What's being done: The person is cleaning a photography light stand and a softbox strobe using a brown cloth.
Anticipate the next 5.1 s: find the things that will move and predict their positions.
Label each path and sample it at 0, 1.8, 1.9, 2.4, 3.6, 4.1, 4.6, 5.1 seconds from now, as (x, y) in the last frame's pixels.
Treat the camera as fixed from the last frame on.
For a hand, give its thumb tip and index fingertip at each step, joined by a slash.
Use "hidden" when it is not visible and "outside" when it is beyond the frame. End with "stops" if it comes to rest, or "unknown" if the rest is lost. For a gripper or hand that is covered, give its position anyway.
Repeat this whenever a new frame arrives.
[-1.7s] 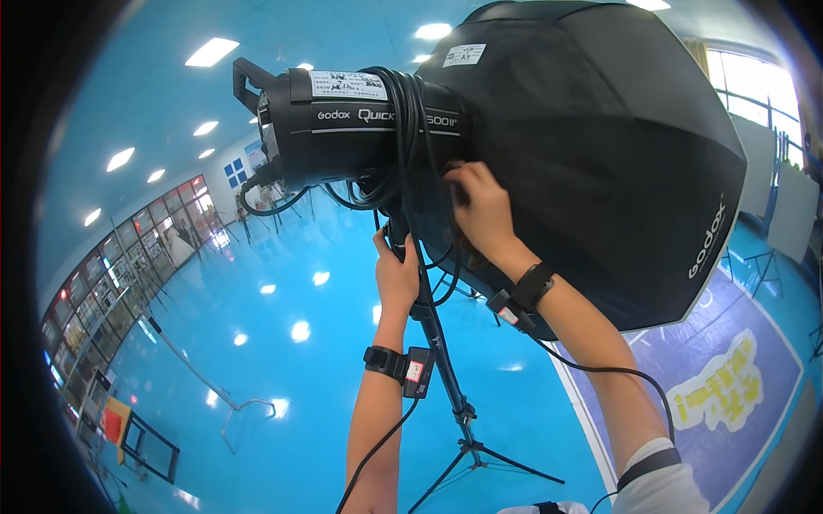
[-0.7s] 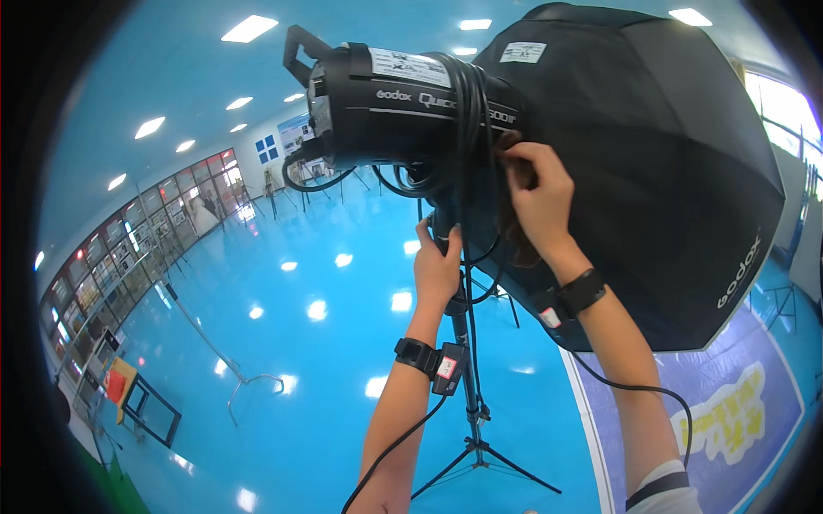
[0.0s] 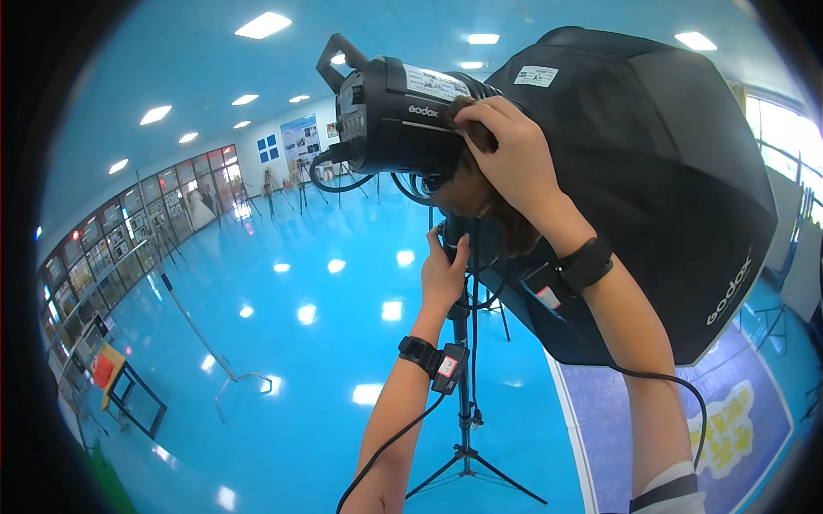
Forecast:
brown cloth: (478, 186) (423, 188) (434, 191) (427, 217) (515, 127) (521, 147) (542, 160) (581, 141)
left hand: (466, 239)/(442, 230) (466, 256)/(445, 235) (463, 252)/(439, 233) (462, 260)/(452, 235) (460, 247)/(440, 236) (462, 250)/(436, 236) (475, 249)/(446, 235) (443, 282)/(438, 263)
right hand: (464, 133)/(458, 119) (405, 144)/(403, 119) (420, 152)/(418, 120) (427, 174)/(413, 123) (491, 82)/(490, 85) (492, 82)/(499, 95) (512, 81)/(515, 89) (558, 68)/(567, 70)

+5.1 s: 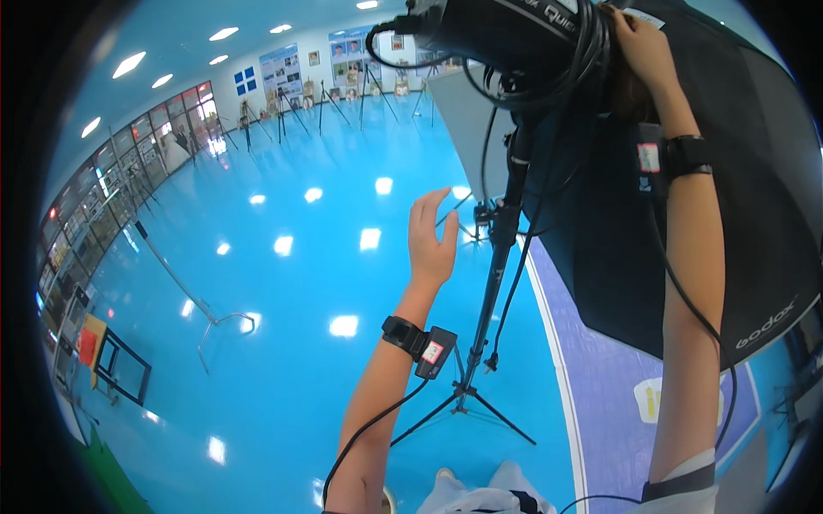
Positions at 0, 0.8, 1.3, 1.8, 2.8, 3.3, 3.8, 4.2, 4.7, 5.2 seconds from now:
brown cloth: (625, 87) (669, 118) (651, 274) (597, 402) (661, 255) (636, 219) (639, 230) (582, 339) (498, 414) (459, 401)
left hand: (459, 214)/(453, 191) (523, 293)/(514, 296) (537, 325)/(528, 328) (571, 341)/(559, 348) (555, 346)/(570, 307) (598, 202)/(603, 174) (625, 245)/(645, 219) (565, 349)/(587, 335) (475, 420)/(498, 410) (450, 369)/(464, 366)
right hand: (617, 12)/(622, 16) outside/(662, 23) (691, 2)/(690, 20) (654, 353)/(654, 369) (725, 184)/(744, 201) (741, 246)/(743, 256) (643, 220)/(680, 216) (592, 330)/(621, 324) (504, 405)/(520, 404) (467, 439)/(480, 442)

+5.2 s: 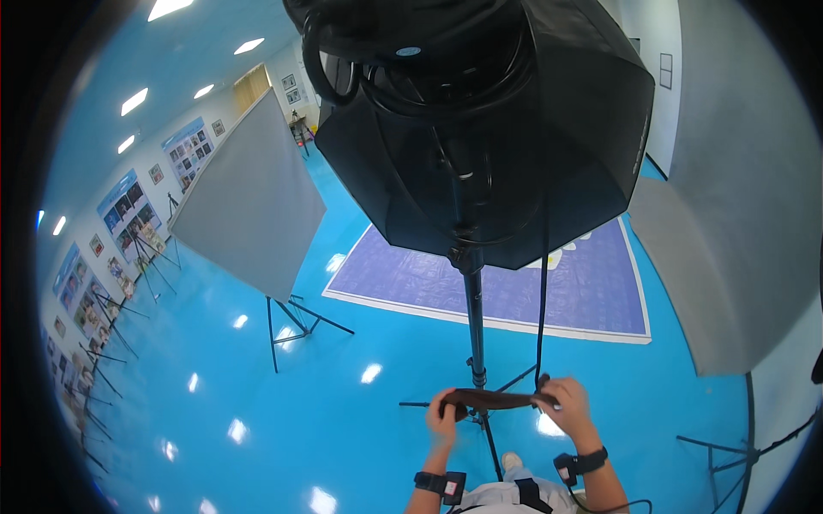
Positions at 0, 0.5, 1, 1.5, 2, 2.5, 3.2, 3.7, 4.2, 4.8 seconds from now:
brown cloth: (491, 401) (459, 278) (466, 329) (461, 278) (468, 329) (486, 362) (487, 367) (481, 371) (479, 407) (568, 189)
left hand: (451, 404)/(453, 389) (429, 278)/(429, 255) (455, 324)/(460, 316) (440, 283)/(444, 259) (443, 442)/(456, 438) outside (392, 440)/(400, 441) (473, 383)/(475, 370) (479, 413)/(482, 399) (528, 286)/(527, 284)
right hand: (535, 400)/(544, 387) (474, 288)/(493, 261) (463, 327)/(469, 318) (452, 276)/(466, 257) (474, 320)/(483, 321) (491, 359)/(507, 356) (483, 372)/(499, 360) (481, 380)/(492, 365) (478, 401)/(484, 392) (542, 189)/(542, 155)

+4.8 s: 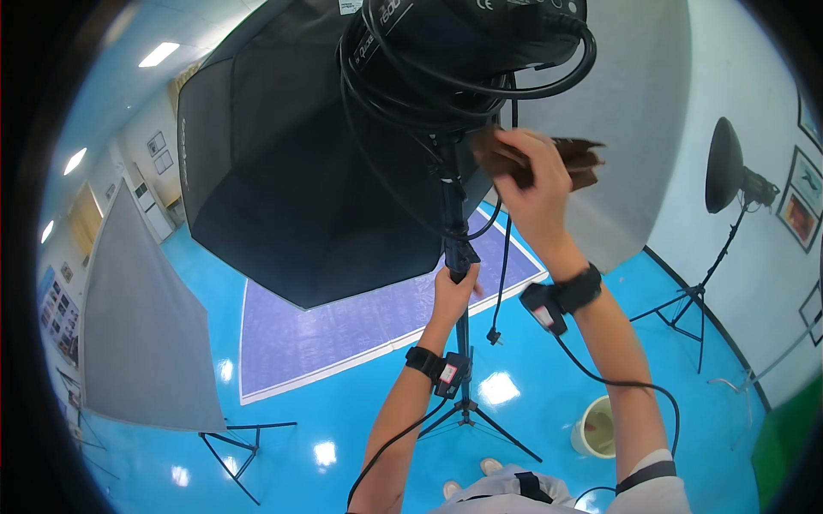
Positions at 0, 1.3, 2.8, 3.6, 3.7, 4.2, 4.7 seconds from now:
brown cloth: (534, 161) (467, 209) (476, 364) (393, 319) (380, 282) (456, 247) (429, 199)
left hand: (478, 266)/(474, 267) (468, 264)/(465, 267) (471, 349)/(467, 336) (397, 302)/(381, 289) (384, 267)/(367, 252) (451, 219)/(441, 204) (428, 179)/(421, 170)
right hand: (504, 169)/(509, 140) (465, 178)/(453, 156) (482, 344)/(481, 335) (474, 325)/(483, 303) (464, 315)/(472, 297) (458, 304)/(464, 311) (457, 306)/(462, 315)

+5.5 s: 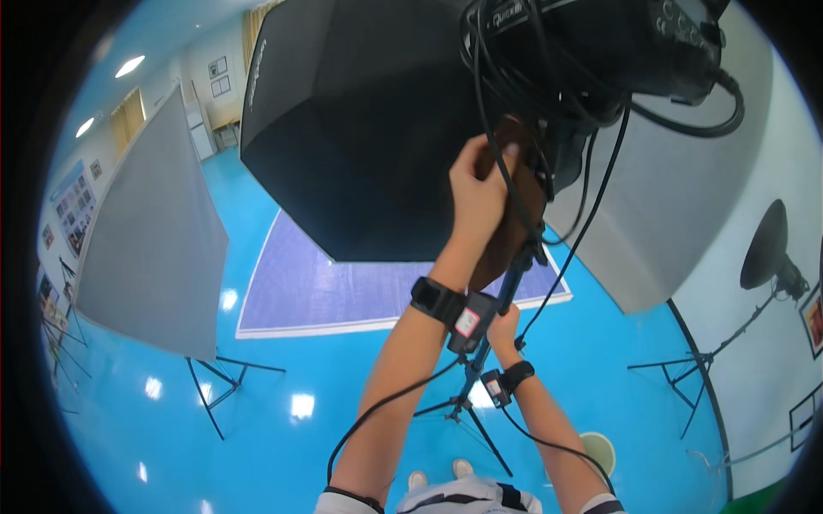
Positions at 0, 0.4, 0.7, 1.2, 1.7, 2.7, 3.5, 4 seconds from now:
brown cloth: (512, 199) (485, 233) (522, 272) (522, 263) (493, 279) (471, 363) (516, 297) (518, 314)
left hand: (522, 153)/(509, 142) (496, 218)/(484, 209) (525, 276)/(522, 246) (534, 258)/(526, 227) (513, 274)/(505, 255) (457, 339)/(472, 337) (474, 240)/(499, 264) (473, 244)/(484, 260)
right hand: (488, 298)/(491, 308) (492, 297)/(495, 307) (495, 305)/(496, 313) (493, 311)/(494, 318) (493, 305)/(497, 311) (473, 348)/(478, 335) (516, 279)/(516, 272) (503, 289)/(506, 284)

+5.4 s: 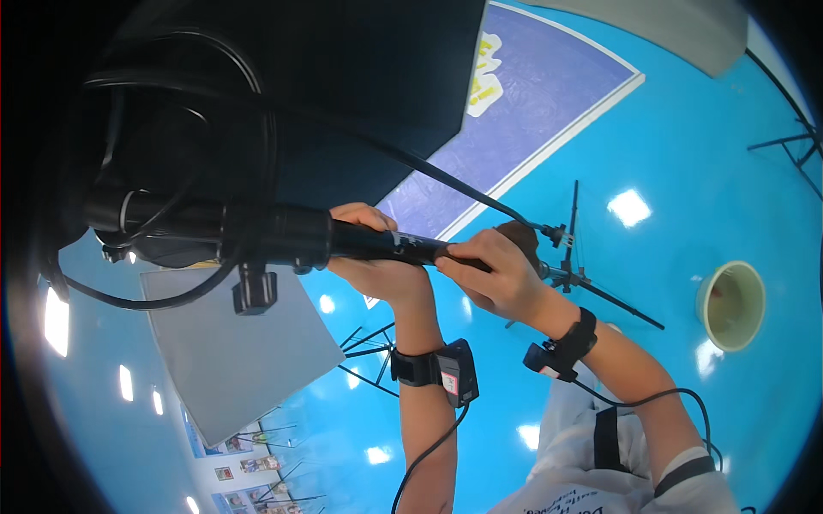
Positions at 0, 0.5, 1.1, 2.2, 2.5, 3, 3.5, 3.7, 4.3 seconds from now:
brown cloth: (504, 247) (488, 257) (447, 317) (490, 322) (438, 273) (429, 216) (416, 195) (441, 197) (540, 249)
left hand: (314, 243)/(367, 225) (377, 223)/(410, 208) (447, 312)/(434, 284) (486, 331)/(476, 318) (387, 290)/(379, 286) (396, 238)/(386, 198) (434, 243)/(428, 197) (460, 249)/(450, 204) (564, 370)/(564, 353)
right hand: (451, 274)/(442, 263) (447, 256)/(433, 239) (442, 291)/(458, 276) (491, 323)/(473, 313) (474, 256)/(474, 235) (441, 209)/(434, 154) (398, 211)/(389, 154) (428, 210)/(423, 161) (552, 256)/(550, 230)

